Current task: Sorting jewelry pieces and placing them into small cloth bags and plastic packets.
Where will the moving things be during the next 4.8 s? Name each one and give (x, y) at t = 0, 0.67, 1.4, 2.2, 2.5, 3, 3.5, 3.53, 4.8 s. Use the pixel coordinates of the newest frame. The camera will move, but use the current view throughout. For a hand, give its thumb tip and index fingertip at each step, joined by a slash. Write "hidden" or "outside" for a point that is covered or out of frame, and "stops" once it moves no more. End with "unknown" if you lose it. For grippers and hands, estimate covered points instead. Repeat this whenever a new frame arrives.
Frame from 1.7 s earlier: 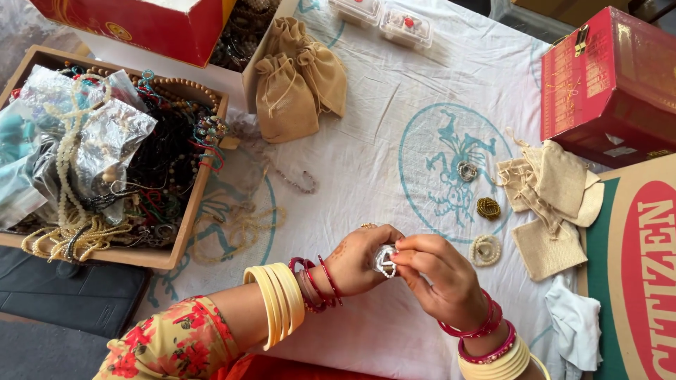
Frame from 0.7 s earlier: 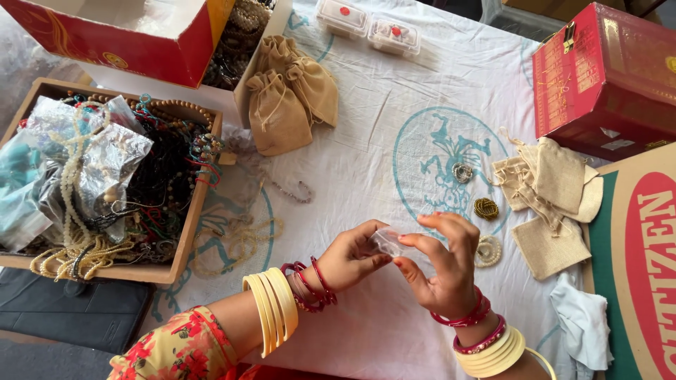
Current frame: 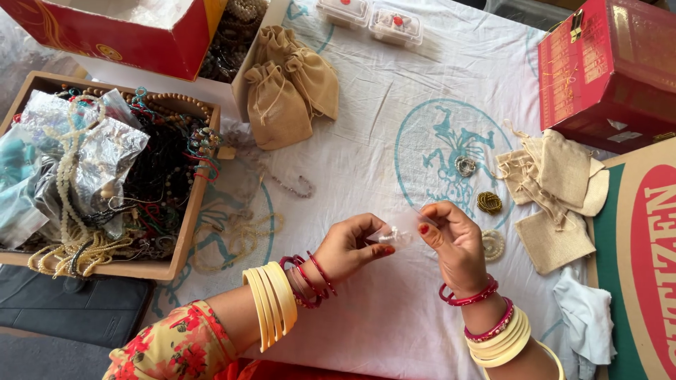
small clear plastic packet: (399, 229) (397, 226) (394, 218) (428, 177) (385, 123) (394, 108) stops
white bead bracelet: (390, 235) (390, 230) (387, 223) (426, 180) (384, 123) (390, 109) stops
beige drawstring cloth pouch: (565, 168) (565, 168) (565, 168) (565, 168) (565, 168) (565, 168) (565, 168) (565, 168) (401, 228)
left hand: (388, 248)/(389, 236) (393, 253)/(385, 243) (388, 231)/(383, 217) (380, 226)/(371, 218) (385, 228)/(376, 215) (409, 344)/(422, 343) (349, 188)/(345, 179) (343, 181)/(338, 173) (366, 211)/(376, 211)
right hand: (422, 226)/(423, 217) (425, 222)/(420, 214) (418, 225)/(417, 219) (424, 182)/(430, 165) (407, 118)/(430, 94) (320, 225)/(315, 199) (487, 190)/(481, 178) (493, 191)/(487, 179) (372, 286)/(374, 285)

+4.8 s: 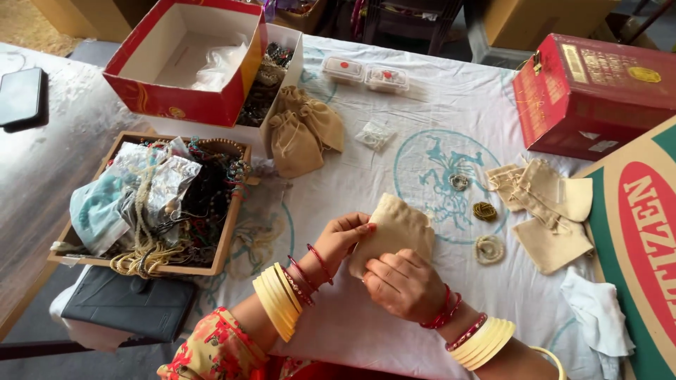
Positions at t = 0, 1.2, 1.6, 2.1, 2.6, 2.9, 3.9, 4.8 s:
small clear plastic packet: (375, 135) (375, 135) (375, 135) (375, 135) (375, 135) (368, 137) (373, 226) hidden
beige drawstring cloth pouch: (396, 232) (346, 207) (281, 171) (270, 188) stops
beige drawstring cloth pouch: hidden (373, 231) (356, 246) (372, 251) (361, 268) (366, 249) (376, 252) (380, 244)
left hand: (368, 224)/(376, 224) (307, 188)/(315, 189) (300, 169)/(281, 152) (367, 236)/(365, 228) (355, 281)/(384, 213) (379, 269)/(374, 196) (382, 290)/(386, 216) (374, 256)/(371, 202)
right hand: (371, 276)/(372, 273) (373, 258)/(367, 246) (372, 271)/(373, 260) (386, 248)/(383, 226) (386, 257)/(380, 250) (379, 152)/(379, 138) (409, 239)/(394, 234) (407, 245)/(398, 231)

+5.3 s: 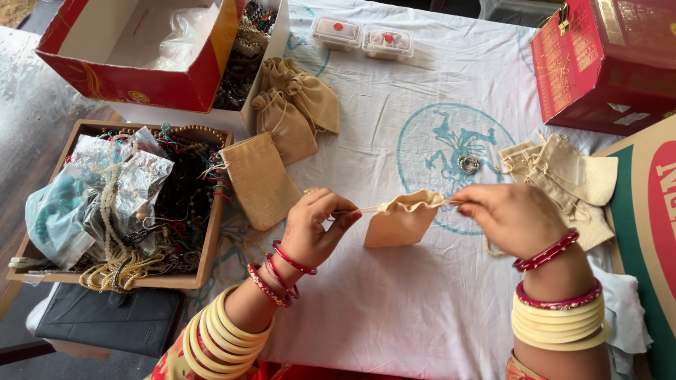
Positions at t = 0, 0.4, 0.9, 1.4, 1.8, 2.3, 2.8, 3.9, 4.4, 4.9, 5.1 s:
beige drawstring cloth pouch: (402, 220) (396, 195) (380, 208) (378, 155) (315, 129) stops
small clear plastic packet: hidden hidden hidden hidden hidden hidden hidden (394, 263) (381, 247) (381, 265) (383, 267)
left hand: (357, 215)/(351, 211) (336, 197)/(330, 199) (335, 202)/(329, 202) (345, 219)/(345, 212) (359, 223)/(357, 219) (347, 209)/(346, 208) (355, 210)/(353, 207) (374, 233)/(370, 233) (391, 255)/(376, 250) (393, 270)/(381, 257) (397, 297)/(398, 237)
right hand: (462, 206)/(455, 197) (524, 186)/(517, 181) (398, 214)/(392, 168) (403, 152)/(395, 136) (334, 141)/(340, 92) (463, 255)/(492, 223) (547, 184)/(558, 164) (401, 268)/(402, 274) (417, 270)/(404, 261) (390, 267)/(391, 258) (394, 269)/(391, 266)

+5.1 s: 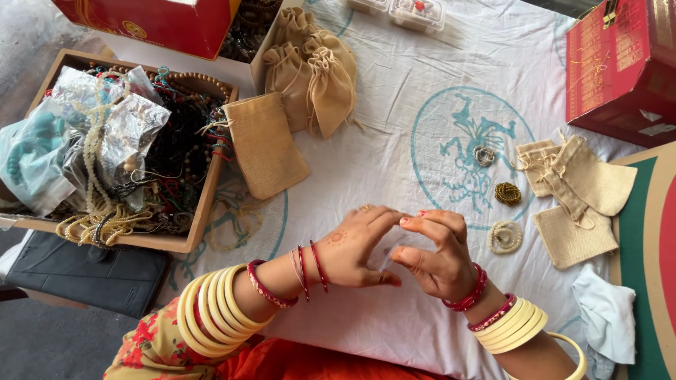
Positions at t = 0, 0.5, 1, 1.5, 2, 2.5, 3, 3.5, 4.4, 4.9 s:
small clear plastic packet: (387, 251) (386, 250) (380, 245) (380, 246) (380, 245) (383, 250) (376, 240) (377, 251) (392, 236) (393, 237)
coiled dark gold bead strand: (507, 193) (507, 193) (501, 197) (412, 265) (427, 234) (396, 265) (388, 242) (388, 259) (389, 237) (385, 239)
left hand: (396, 284)/(407, 221) (399, 277)/(394, 243) (401, 268)/(399, 238) (401, 270)/(400, 245) (406, 274)/(402, 247) (406, 278)/(405, 244) (401, 273)/(409, 243) (401, 290)/(406, 254) (399, 258)/(414, 244) (402, 260)/(419, 241)
right hand: (398, 255)/(396, 251) (414, 252)/(411, 235) (500, 205)/(495, 188) (424, 249)/(420, 238) (434, 238)/(444, 226) (408, 257)/(391, 249) (399, 260)/(407, 234) (392, 269)/(393, 251) (405, 244)/(415, 236) (394, 263)/(391, 245)

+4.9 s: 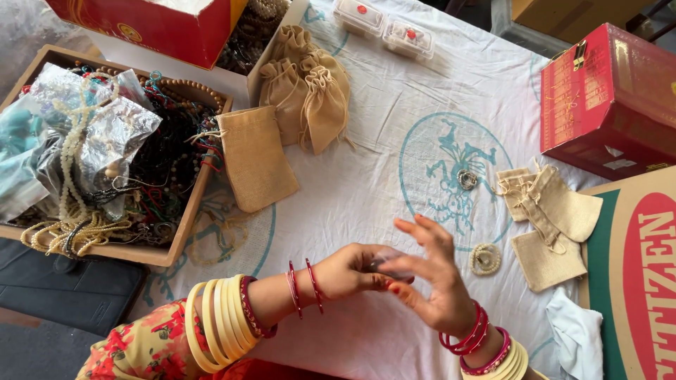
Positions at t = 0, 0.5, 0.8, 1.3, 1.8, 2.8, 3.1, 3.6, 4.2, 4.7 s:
small clear plastic packet: (389, 263) (388, 262) (395, 251) (400, 260) (417, 207) (406, 148) stops
coiled dark gold bead strand: (378, 264) (385, 261) (389, 259) (397, 266) (414, 208) (404, 149) stops
beige drawstring cloth pouch: (569, 207) (569, 207) (569, 207) (569, 207) (569, 207) (567, 224) (566, 221) (578, 204) (397, 242) (349, 238)
beige drawstring cloth pouch: hidden hidden hidden hidden hidden hidden hidden hidden (385, 280) (364, 274)
left hand: (391, 284)/(408, 265) (388, 271)/(402, 230) (384, 263)/(382, 254) (387, 265)/(385, 258) (377, 229)/(368, 207) (362, 224)/(356, 210) (360, 227)/(356, 219) (372, 263)/(373, 258) (368, 284)/(385, 230) (368, 259)/(368, 215)
right hand: (387, 288)/(383, 270) (403, 268)/(404, 251) (410, 251)/(411, 249) (413, 248)/(410, 248) (430, 204)/(425, 197) (529, 224)/(547, 213) (522, 230)/(537, 220) (596, 217)/(597, 212) (435, 233)/(428, 214) (374, 251)/(368, 234)

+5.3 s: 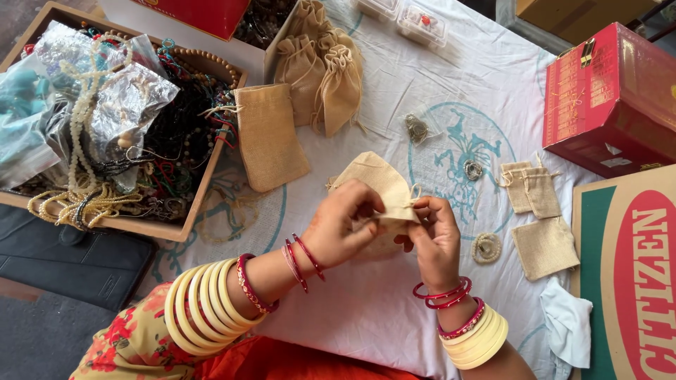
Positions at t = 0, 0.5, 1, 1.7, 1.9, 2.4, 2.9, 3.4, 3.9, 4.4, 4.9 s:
beige drawstring cloth pouch: (378, 190) (382, 225) (383, 218) (399, 223) (402, 220) (399, 252) (417, 251) (429, 244) (478, 247) (459, 247) (442, 242)
left hand: (376, 228)/(376, 207) (391, 253)/(405, 194) (398, 249)/(398, 183) (395, 248)/(394, 177) (390, 235)/(381, 169) (386, 253)/(401, 234) (387, 256)/(403, 236) (373, 217)/(384, 207) (382, 215)/(384, 173) (378, 217)/(366, 207) (370, 200)/(377, 188)
right hand: (410, 220)/(414, 206) (418, 218)/(411, 203) (420, 144)/(433, 133) (410, 217)/(414, 206) (386, 235)/(405, 207) (406, 255)/(406, 246) (402, 263)/(415, 253) (433, 230)/(436, 202) (456, 232)/(460, 211) (474, 229)/(473, 208) (469, 233)/(469, 214)

